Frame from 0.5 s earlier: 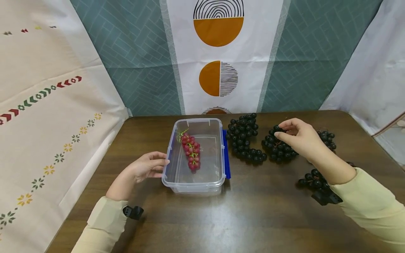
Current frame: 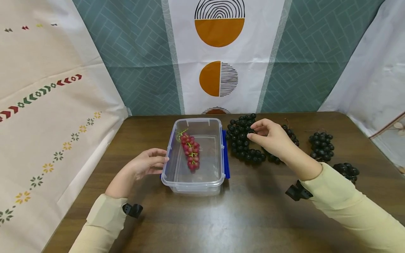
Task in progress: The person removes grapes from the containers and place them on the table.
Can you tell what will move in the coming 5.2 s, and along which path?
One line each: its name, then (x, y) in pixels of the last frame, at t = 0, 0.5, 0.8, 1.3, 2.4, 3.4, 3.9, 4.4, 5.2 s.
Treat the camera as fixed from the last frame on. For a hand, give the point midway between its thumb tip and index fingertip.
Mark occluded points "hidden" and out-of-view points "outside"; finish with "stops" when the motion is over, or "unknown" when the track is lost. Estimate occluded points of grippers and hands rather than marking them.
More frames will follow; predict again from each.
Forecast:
right hand: (249, 132) (228, 135) (213, 138) (199, 138) (190, 142) (189, 150) (189, 149) (191, 148) (189, 151)

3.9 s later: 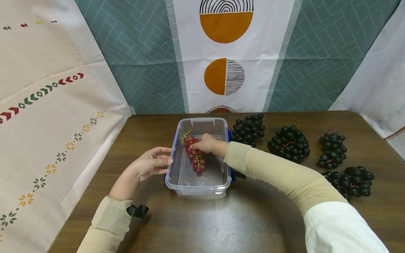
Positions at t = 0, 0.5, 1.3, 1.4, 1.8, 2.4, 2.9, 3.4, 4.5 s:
bunch of red grapes: (195, 153) (195, 155) (195, 158) (195, 156) (193, 155) (193, 154) (193, 153) (196, 148) (213, 141)
right hand: (193, 150) (195, 149) (193, 152) (193, 151) (193, 148) (193, 149) (195, 146) (198, 142) (214, 134)

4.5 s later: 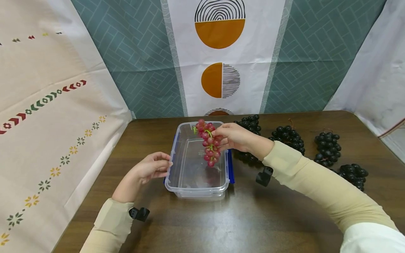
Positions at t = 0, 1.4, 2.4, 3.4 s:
bunch of red grapes: (209, 141) (247, 149) (264, 169) hidden
right hand: (211, 134) (247, 142) (263, 161) unknown

